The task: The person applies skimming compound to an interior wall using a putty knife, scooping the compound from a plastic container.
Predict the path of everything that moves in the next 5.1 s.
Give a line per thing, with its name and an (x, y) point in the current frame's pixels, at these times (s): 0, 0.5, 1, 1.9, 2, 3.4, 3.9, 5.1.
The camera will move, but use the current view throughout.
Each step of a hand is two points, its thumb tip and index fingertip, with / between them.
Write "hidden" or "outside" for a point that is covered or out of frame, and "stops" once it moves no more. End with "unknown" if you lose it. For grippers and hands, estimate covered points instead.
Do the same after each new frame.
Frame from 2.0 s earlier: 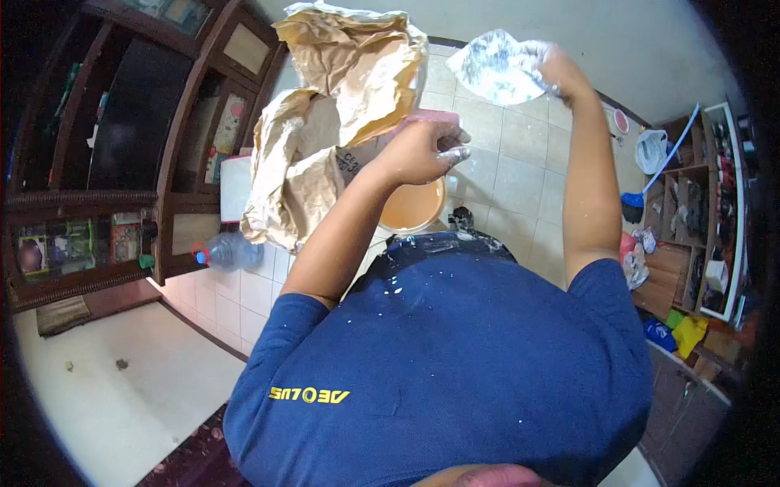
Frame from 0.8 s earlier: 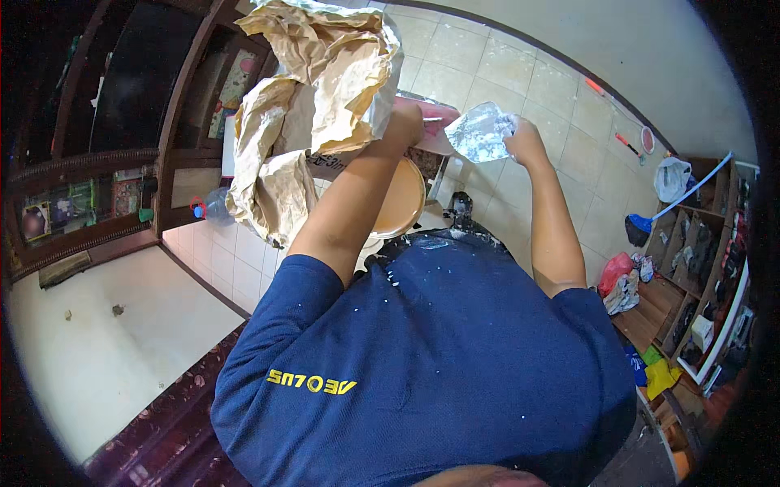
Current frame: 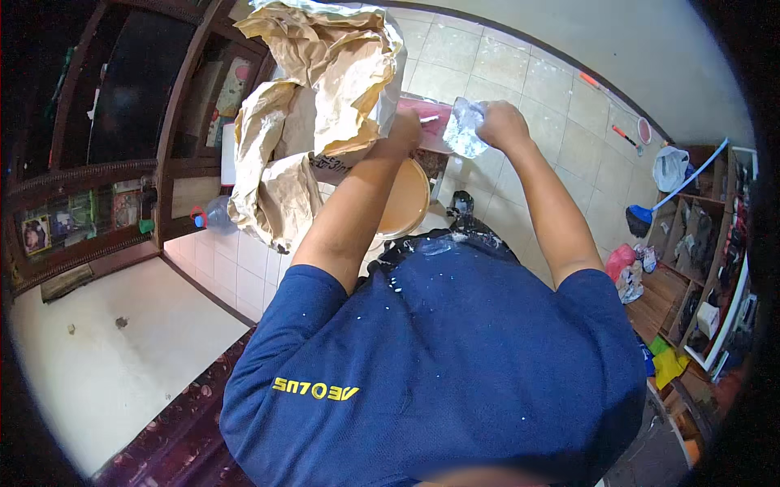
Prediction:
compound-covered putty knife: (428, 119) (428, 120) (428, 120) (432, 121) (432, 122) hidden (338, 213) (432, 132)
powder-coated silvery scoop: (466, 128) (461, 128) (459, 130) (459, 129) (459, 128) (529, 117) (343, 37) hidden
left hand: (415, 128)/(410, 124) (414, 129)/(410, 127) (416, 127)/(412, 127) (419, 130)/(415, 127) (419, 130)/(416, 127) (450, 160)/(443, 132) (237, 160)/(244, 134) (417, 158)/(418, 144)
right hand: (486, 126)/(483, 118) (479, 124)/(478, 123) (477, 125)/(477, 124) (477, 123)/(476, 120) (477, 122)/(476, 120) (547, 125)/(548, 109) (376, 12)/outside (453, 131)/(458, 129)

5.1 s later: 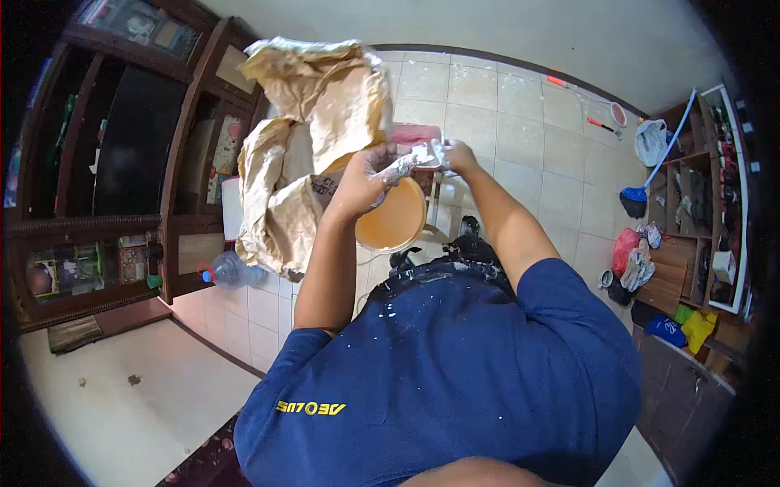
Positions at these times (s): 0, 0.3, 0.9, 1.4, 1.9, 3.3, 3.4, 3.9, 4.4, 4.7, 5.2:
pink plastic container: (412, 142) (416, 144) (524, 152) (578, 155) (633, 125) (657, 46) (661, 47) (678, 56) (684, 57) (686, 64) (688, 65)
compound-covered putty knife: (418, 155) (421, 158) (515, 167) (565, 173) (633, 135) (651, 69) (652, 72) (669, 77) (673, 81) (676, 74) (678, 66)
left hand: (407, 165)/(406, 155) (425, 163)/(407, 147) (495, 144)/(473, 136) (544, 134)/(542, 144) (603, 105)/(596, 115) (633, 40)/(633, 45) (637, 41)/(636, 45) (655, 47)/(654, 49) (663, 48)/(660, 50) (664, 52)/(662, 55) (668, 51)/(664, 57)
right hand: (438, 150)/(442, 149) (444, 151)/(453, 155) (549, 166)/(548, 168) (601, 178)/(609, 163) (641, 141)/(641, 134) (663, 72)/(661, 67) (666, 77)/(663, 72) (679, 80)/(678, 76) (684, 86)/(682, 79) (687, 82)/(686, 78) (687, 75)/(686, 70)

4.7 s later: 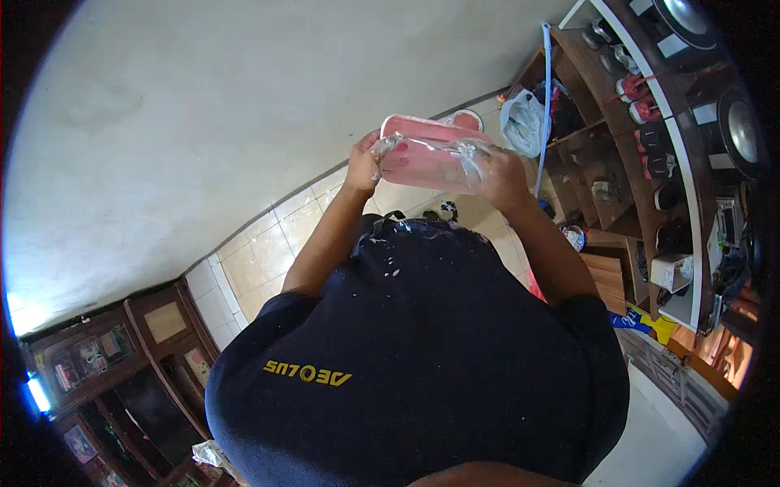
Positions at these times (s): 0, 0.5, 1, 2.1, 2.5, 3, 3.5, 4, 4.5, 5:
pink plastic container: (431, 155) (438, 148) (437, 151) (443, 158) (439, 160) (440, 162) (448, 172) (449, 166) (444, 170) (440, 171)
compound-covered putty knife: (442, 146) (435, 136) (430, 128) (438, 146) (443, 153) (431, 155) (437, 163) (444, 157) (429, 161) (422, 165)
left hand: (392, 138)/(398, 133) (401, 120)/(409, 123) (405, 114)/(413, 117) (415, 119)/(420, 126) (410, 120)/(415, 126) (411, 120)/(417, 130) (415, 132)/(420, 132) (423, 125)/(424, 124) (407, 130)/(414, 134) (401, 138)/(408, 136)
right hand: (464, 165)/(460, 151) (457, 152)/(451, 140) (458, 145)/(456, 135) (464, 152)/(462, 147) (471, 159)/(463, 149) (458, 159)/(454, 152) (451, 167)/(453, 154) (464, 160)/(461, 149) (445, 165)/(446, 155) (445, 166)/(435, 157)

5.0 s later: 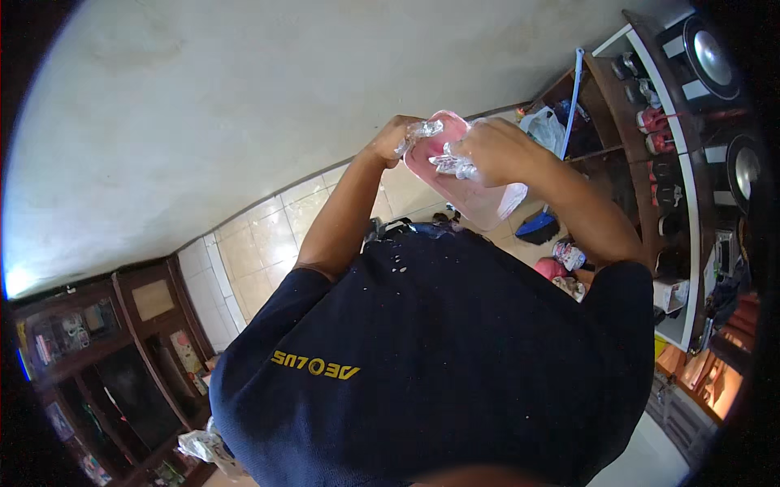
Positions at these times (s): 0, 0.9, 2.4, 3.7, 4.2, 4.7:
pink plastic container: (461, 172) (384, 166) (359, 167) (353, 155) (347, 157) (347, 160)
compound-covered putty knife: (450, 163) (364, 163) (338, 161) (357, 144) (360, 157) (344, 162)
left hand: (427, 135)/(433, 133) (352, 127)/(365, 124) (327, 134)/(339, 130) (312, 146)/(324, 140) (310, 145)/(319, 138) (313, 146)/(317, 135)
right hand: (473, 167)/(464, 157) (391, 164)/(380, 158) (361, 162)/(352, 155) (373, 155)/(379, 130) (364, 170)/(365, 155) (353, 171)/(353, 151)

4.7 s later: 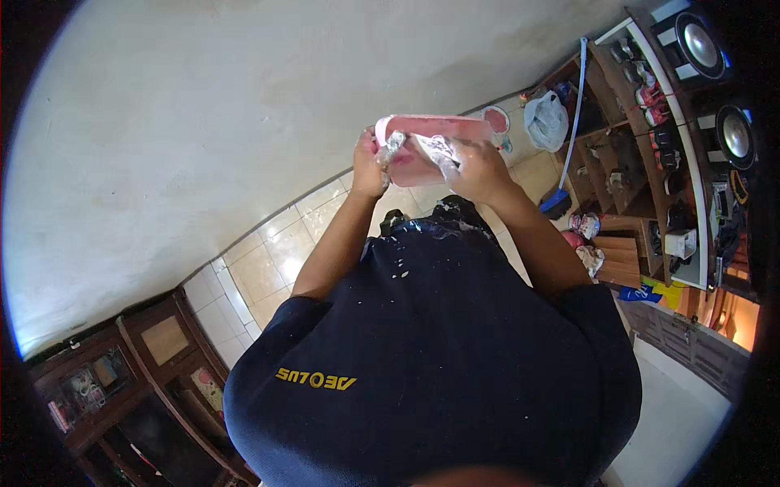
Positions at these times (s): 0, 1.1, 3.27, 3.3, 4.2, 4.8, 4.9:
pink plastic container: (433, 150) (438, 142) (486, 127) stops
compound-covered putty knife: (436, 151) (454, 137) (507, 126) (504, 130) (509, 137) (517, 122) (512, 129)
left hand: (397, 135)/(391, 126) (392, 128)/(395, 122) (454, 112)/(440, 103) (455, 112)/(441, 104) (460, 112)/(448, 105) (454, 115)/(444, 108) (453, 115)/(444, 108)
right hand: (450, 159)/(444, 140) (464, 148)/(468, 141) (525, 139)/(521, 129) stops

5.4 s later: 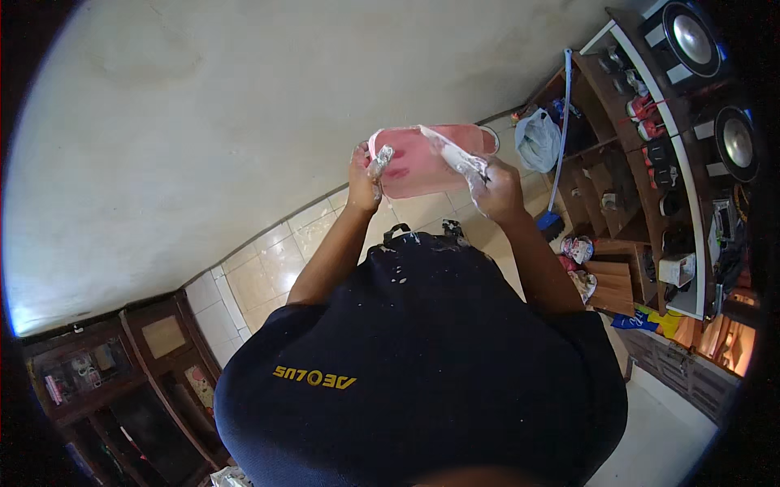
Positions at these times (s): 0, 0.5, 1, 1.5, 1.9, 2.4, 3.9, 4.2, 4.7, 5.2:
pink plastic container: (427, 161) (424, 161) (418, 158) (419, 159) (421, 160) (421, 167) (393, 162) (352, 174) (309, 183) (317, 183)
compound-covered putty knife: (455, 155) (450, 157) (456, 144) (453, 154) (447, 160) (439, 179) (426, 148) (378, 167) (333, 167) (332, 170)
left hand: (387, 149)/(383, 140) (385, 148)/(382, 140) (379, 148)/(376, 139) (379, 147)/(375, 138) (380, 148)/(377, 141) (382, 157)/(377, 145) (358, 158)/(349, 145) (310, 172)/(312, 157) (271, 190)/(275, 176) (279, 190)/(279, 174)
right hand: (468, 169)/(468, 160) (466, 169)/(464, 160) (465, 166)/(467, 158) (464, 169)/(464, 159) (470, 169)/(461, 153) (459, 184)/(446, 169) (438, 168)/(436, 158) (395, 182)/(395, 170) (353, 186)/(346, 168) (351, 189)/(347, 176)

